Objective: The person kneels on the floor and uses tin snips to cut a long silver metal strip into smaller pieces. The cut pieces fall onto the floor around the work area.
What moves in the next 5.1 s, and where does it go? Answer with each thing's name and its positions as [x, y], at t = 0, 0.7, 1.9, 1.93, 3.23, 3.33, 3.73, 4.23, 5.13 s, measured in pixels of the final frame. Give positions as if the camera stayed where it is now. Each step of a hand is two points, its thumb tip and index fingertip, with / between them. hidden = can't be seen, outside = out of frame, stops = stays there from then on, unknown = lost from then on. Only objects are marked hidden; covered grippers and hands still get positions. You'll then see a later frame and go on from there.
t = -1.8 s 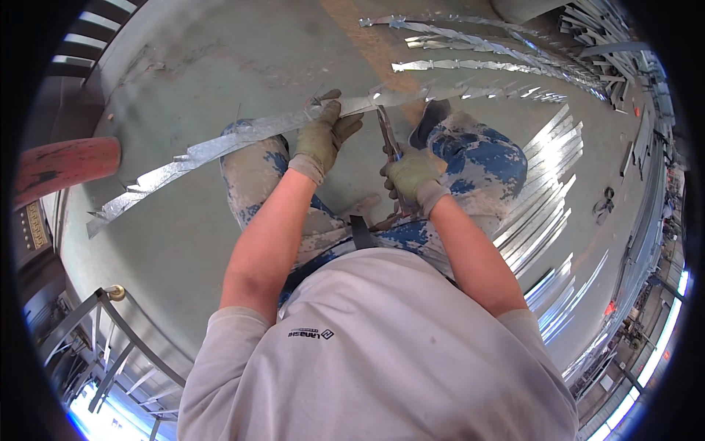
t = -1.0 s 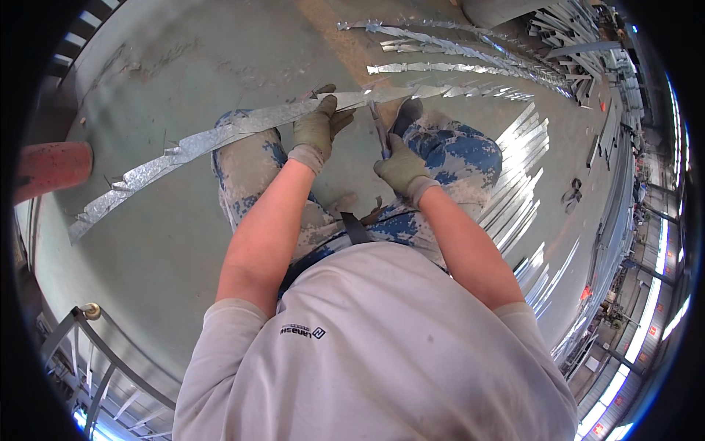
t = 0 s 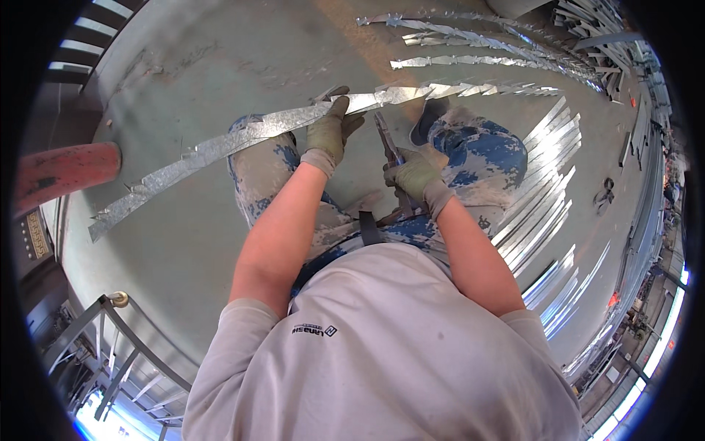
red-handled pliers (snips): [392, 155] [390, 151] [393, 148] [394, 146] [402, 146] [395, 148] [393, 150] [364, 161] [362, 162]
left hand: [345, 99]/[346, 90] [340, 99]/[342, 90] [330, 98]/[341, 91] [329, 97]/[339, 90] [277, 113]/[293, 103] [279, 114]/[293, 106] [286, 109]/[302, 104] [293, 104]/[314, 98] unknown
right hand: [389, 175]/[388, 161] [384, 168]/[380, 157] [391, 159]/[375, 150] [392, 158]/[375, 150] [404, 153]/[382, 146] [395, 155]/[376, 148] [389, 163]/[378, 153] [358, 179]/[353, 170] [351, 181]/[350, 165]

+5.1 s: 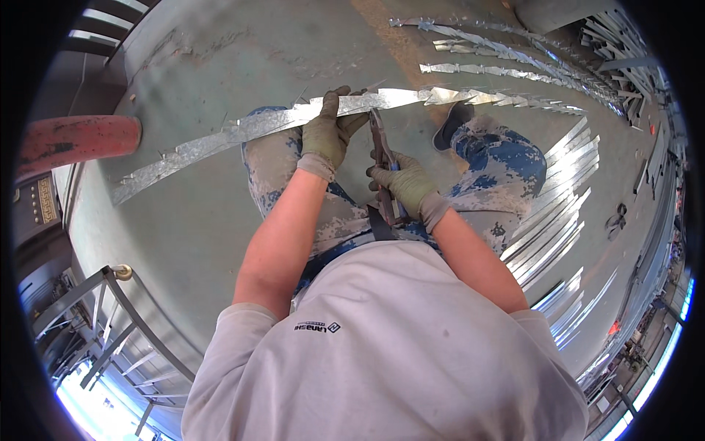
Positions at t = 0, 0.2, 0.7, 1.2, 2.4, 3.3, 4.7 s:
red-handled pliers (snips): [383, 155] [384, 155] [386, 153] [394, 150] [399, 152] [382, 160] [378, 158]
right hand: [371, 173]/[371, 158] [370, 173]/[371, 157] [373, 175]/[374, 159] [383, 169]/[386, 161] [395, 173]/[403, 153] [372, 173]/[371, 165] [370, 172]/[360, 166]

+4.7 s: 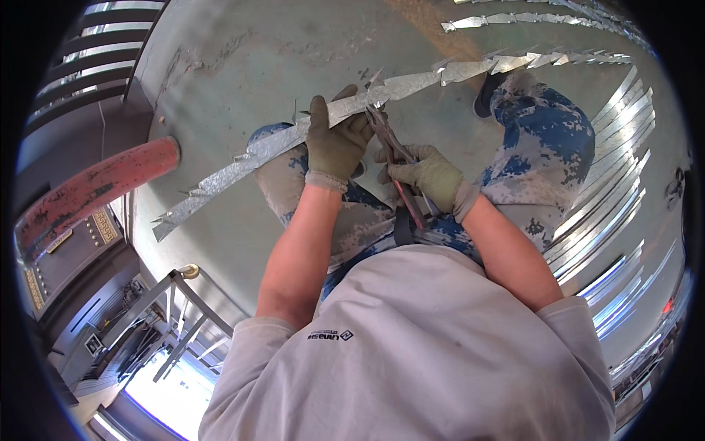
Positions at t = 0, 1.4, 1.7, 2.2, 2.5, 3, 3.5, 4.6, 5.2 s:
long barbed silver metal strip: [380, 93] [396, 81] [447, 71] [478, 58] [456, 55] [425, 70] [416, 74] stops
red-handled pliers (snips): [395, 152] [415, 154] [446, 124] [490, 76] [508, 70] [500, 90] [428, 141] stops
left hand: [315, 100]/[355, 89] [321, 89]/[359, 81] [320, 100]/[352, 89] [391, 62]/[419, 55] [418, 65]/[425, 48] [367, 73]/[389, 67] [372, 73]/[392, 66] stops
right hand: [388, 171]/[378, 162] [405, 170]/[393, 155] [432, 132]/[426, 114] [483, 72]/[477, 58] [516, 60]/[512, 45] [495, 86]/[486, 73] [415, 156]/[413, 146] stops

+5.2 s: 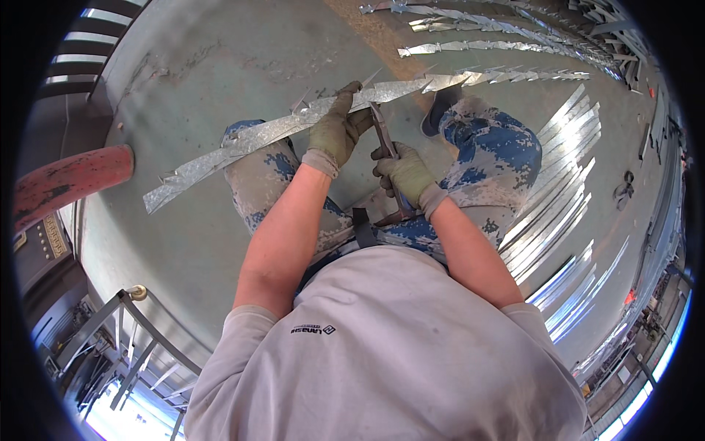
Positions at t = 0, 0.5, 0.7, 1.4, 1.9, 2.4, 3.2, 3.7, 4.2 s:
red-handled pliers (snips): [388, 150] [386, 139] [391, 149] [383, 138] [385, 138] [388, 152] [373, 154] stops
left hand: [344, 91]/[360, 85] [347, 92]/[360, 85] [350, 92]/[362, 86] [352, 91]/[361, 85] [338, 95]/[348, 90] [317, 91]/[342, 91] [312, 92]/[342, 91] stops
right hand: [376, 166]/[374, 157] [383, 162]/[393, 151] [379, 167]/[388, 155] [381, 166]/[396, 146] [386, 167]/[399, 142] [387, 171]/[386, 156] [365, 164]/[361, 153] stops

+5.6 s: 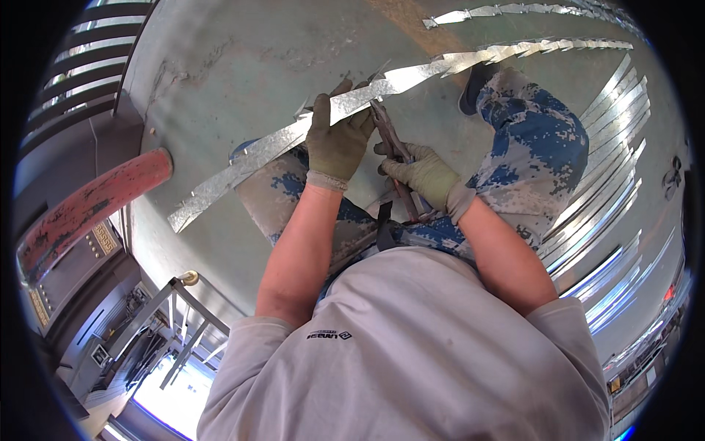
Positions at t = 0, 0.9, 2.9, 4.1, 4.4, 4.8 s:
long barbed silver metal strip: [397, 80] [396, 83] [401, 80] [395, 81] [389, 82] [380, 81]
red-handled pliers (snips): [397, 150] [394, 153] [398, 149] [404, 149] [419, 145] [437, 134]
left hand: [318, 98]/[352, 83] [320, 97]/[355, 82] [320, 95]/[354, 82] [305, 118]/[317, 93] [246, 131]/[287, 105] [278, 107]/[311, 96]
right hand: [384, 165]/[378, 154] [383, 165]/[379, 157] [382, 159]/[378, 165] [398, 147]/[380, 155] [417, 145]/[394, 153] [435, 127]/[410, 133]

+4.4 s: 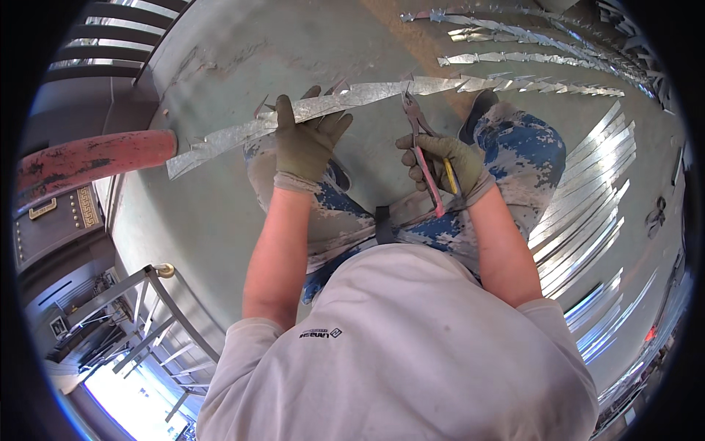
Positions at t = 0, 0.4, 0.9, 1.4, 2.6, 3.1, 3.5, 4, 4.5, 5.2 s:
red-handled pliers (snips): [425, 139] [440, 133] [402, 151] [394, 145] [394, 145] [399, 133] [407, 132] [397, 148] stops
left hand: [283, 98]/[320, 89] [313, 89]/[340, 89] [329, 84]/[351, 84] [326, 87]/[348, 86] [332, 89]/[352, 89] [339, 87]/[355, 86] [345, 84]/[361, 84] [345, 86]/[361, 87] [342, 90]/[358, 91] [340, 94]/[358, 90]
right hand: [423, 138]/[403, 144] [439, 127]/[418, 131] [389, 158]/[389, 159] [381, 152]/[383, 153] [382, 162]/[381, 155] [398, 152]/[407, 144] [405, 150]/[414, 138] [381, 154]/[386, 153] [380, 155]/[381, 153] [384, 156]/[375, 154]

